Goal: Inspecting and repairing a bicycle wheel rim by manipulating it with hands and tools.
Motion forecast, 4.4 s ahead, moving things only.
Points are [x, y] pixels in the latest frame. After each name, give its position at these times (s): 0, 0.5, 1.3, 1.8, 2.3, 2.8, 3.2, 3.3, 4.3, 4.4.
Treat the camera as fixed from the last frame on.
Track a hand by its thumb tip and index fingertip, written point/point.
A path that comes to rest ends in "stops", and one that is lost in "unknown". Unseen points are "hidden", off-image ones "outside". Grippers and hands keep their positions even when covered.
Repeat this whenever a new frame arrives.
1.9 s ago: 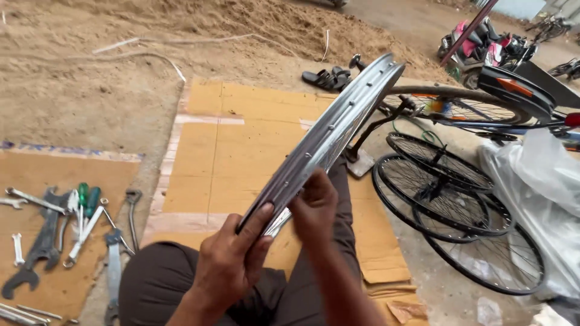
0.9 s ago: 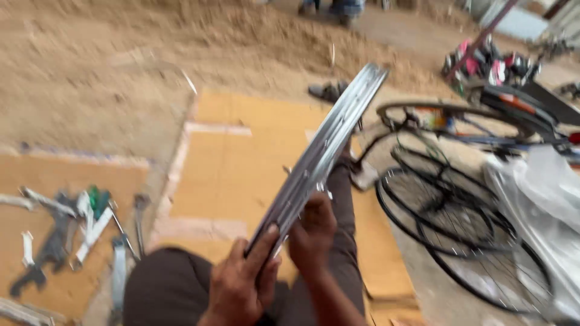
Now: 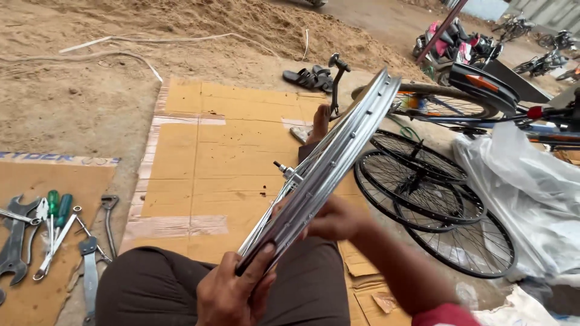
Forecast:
silver spoked bicycle wheel: [317, 172] [316, 165] [298, 176] [316, 176] [311, 172] [311, 181] [313, 188] [308, 190] [326, 166] [338, 179]
left hand: [273, 272]/[270, 243] [278, 261]/[266, 225] [261, 249]/[256, 214] [271, 255]/[271, 218] [264, 234]/[261, 202] [242, 247]/[242, 219] [244, 249]/[244, 219] [238, 246]/[236, 217] [288, 254]/[244, 203] [298, 264]/[257, 209]
right hand: [295, 235]/[278, 213] [308, 196]/[301, 192] [268, 210]/[263, 204] [272, 230]/[256, 211] [264, 221]/[252, 206] [255, 224]/[234, 206] [259, 227]/[238, 201] [245, 232]/[228, 222] [288, 211]/[292, 196] [314, 216]/[291, 193]

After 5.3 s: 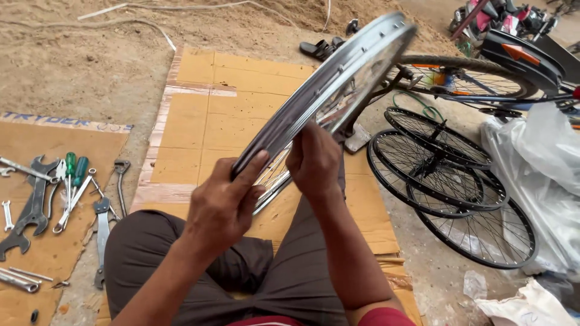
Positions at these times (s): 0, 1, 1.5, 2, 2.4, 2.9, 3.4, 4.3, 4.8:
silver spoked bicycle wheel: [322, 113] [315, 100] [275, 140] [267, 142] [257, 154] [253, 158] [267, 96] [291, 105] [281, 91]
left hand: [264, 187]/[265, 151] [265, 190]/[265, 155] [168, 163]/[152, 133] [274, 196]/[277, 167] [214, 234]/[201, 194] [198, 227]/[173, 180] [235, 182]/[174, 142] [257, 189]/[202, 148] [247, 174]/[185, 128]
right hand: [298, 132]/[296, 123] [286, 160]/[282, 151] [247, 173]/[222, 148] [223, 193]/[215, 198] [242, 162]/[238, 156] [234, 248]/[227, 227] [247, 158]/[246, 141] [263, 144]/[265, 131] [244, 147]/[248, 135]

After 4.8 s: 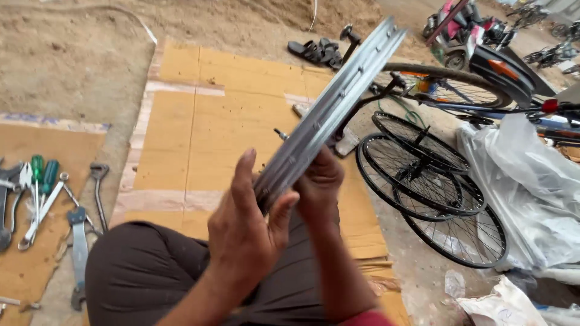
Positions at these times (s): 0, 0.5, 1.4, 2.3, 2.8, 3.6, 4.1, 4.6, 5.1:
silver spoked bicycle wheel: [324, 118] [302, 153] [299, 150] [311, 154] [306, 146] [336, 140] [360, 143] [356, 143] [349, 142]
small metal spoke key: hidden [312, 137] [250, 166] hidden hidden hidden hidden hidden hidden
left hand: [293, 198]/[244, 153] [233, 201]/[241, 170] [237, 193]/[233, 162] unknown
right hand: [276, 166]/[280, 154] [297, 150]/[299, 143] [223, 179]/[218, 173] [239, 201]/[234, 191] [245, 189]/[244, 160] [289, 196]/[269, 169] [305, 208]/[299, 189] [296, 190]/[296, 175] [276, 192]/[276, 176]

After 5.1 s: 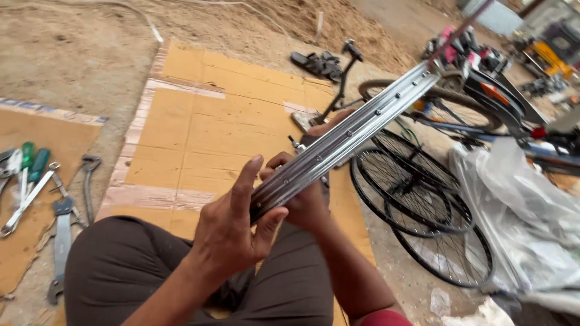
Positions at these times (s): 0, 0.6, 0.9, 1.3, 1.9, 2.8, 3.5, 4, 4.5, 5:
silver spoked bicycle wheel: [343, 145] [332, 130] [341, 151] [346, 134] [347, 143] [331, 131] [320, 140] [326, 144] [325, 149] [315, 156]
left hand: [285, 211]/[252, 156] [286, 205]/[257, 155] [286, 225]/[266, 171] [284, 215]/[263, 159] [293, 216]/[269, 162] [270, 206]/[269, 165] [252, 225]/[253, 197] [249, 212]/[250, 188] [261, 225]/[267, 189] [273, 237]/[275, 203]
right hand: [267, 189]/[269, 174] [292, 177]/[297, 152] [303, 195]/[278, 179] [279, 189]/[280, 155] [275, 185]/[278, 171] [295, 194]/[293, 186] [279, 183]/[276, 178] [259, 180]/[268, 165] [273, 183]/[286, 166] [272, 182]/[271, 167]

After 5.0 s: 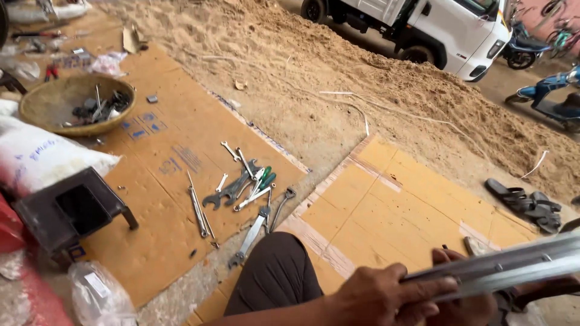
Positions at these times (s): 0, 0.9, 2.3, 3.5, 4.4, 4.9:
silver spoked bicycle wheel: [503, 270] [507, 279] [533, 267] [518, 234] [538, 255] [534, 251]
left hand: [432, 314]/[446, 285] [425, 318]/[442, 286] [441, 311]/[429, 253] [423, 290]/[454, 254] [424, 292]/[445, 257] [455, 299]/[442, 233]
right hand: [434, 273]/[438, 259] [436, 275]/[442, 260] [454, 293]/[458, 275] [455, 266]/[458, 251] [430, 252]/[440, 241] [440, 257]/[462, 247]

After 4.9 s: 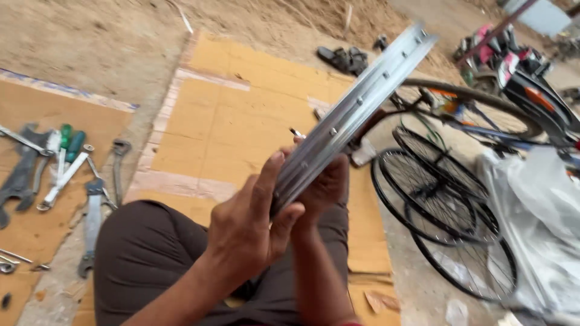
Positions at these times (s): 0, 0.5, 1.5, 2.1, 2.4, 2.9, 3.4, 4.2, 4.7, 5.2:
silver spoked bicycle wheel: [349, 122] [344, 123] [341, 119] [315, 150] [322, 148] [313, 144] [340, 127] [359, 152] [352, 146] [343, 131]
small metal spoke key: hidden hidden hidden [334, 142] [277, 145] [269, 152] hidden hidden hidden hidden
left hand: [300, 202]/[268, 144] [300, 208]/[268, 154] [267, 211]/[278, 171] [265, 193]/[290, 151] [257, 185]/[254, 145] [251, 192]/[218, 136] [289, 208]/[252, 159] [304, 224]/[274, 175] [311, 217]/[280, 170] [292, 221]/[279, 176]
right hand: [285, 159]/[300, 140] [306, 170]/[294, 155] [315, 148]/[310, 136] [336, 144]/[341, 132] [272, 154]/[280, 139] [254, 167]/[262, 142] [286, 178]/[289, 163] [298, 184]/[306, 173] [295, 181]/[306, 172] [336, 149]/[336, 151]

